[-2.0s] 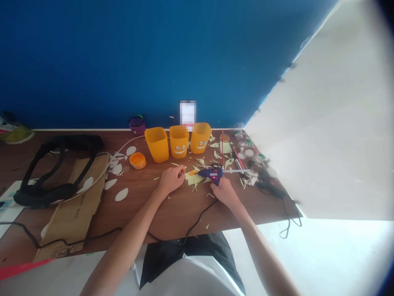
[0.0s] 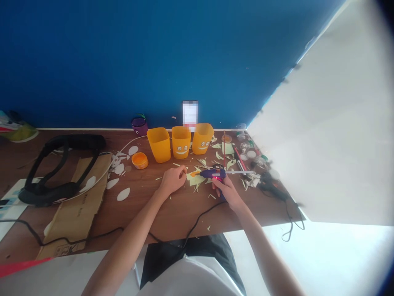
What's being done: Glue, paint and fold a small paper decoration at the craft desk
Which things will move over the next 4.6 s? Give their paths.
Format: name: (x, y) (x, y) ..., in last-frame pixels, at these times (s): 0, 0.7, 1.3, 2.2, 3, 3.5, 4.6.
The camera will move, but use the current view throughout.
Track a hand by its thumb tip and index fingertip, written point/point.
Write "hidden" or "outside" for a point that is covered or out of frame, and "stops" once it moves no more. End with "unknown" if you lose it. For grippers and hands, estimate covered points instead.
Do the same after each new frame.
right hand: (214, 178)/(217, 181) (216, 178)/(220, 180) (218, 177)/(218, 177) (214, 180)/(217, 180) (216, 178)/(220, 179) (209, 180)/(211, 177) (211, 179)/(213, 178)

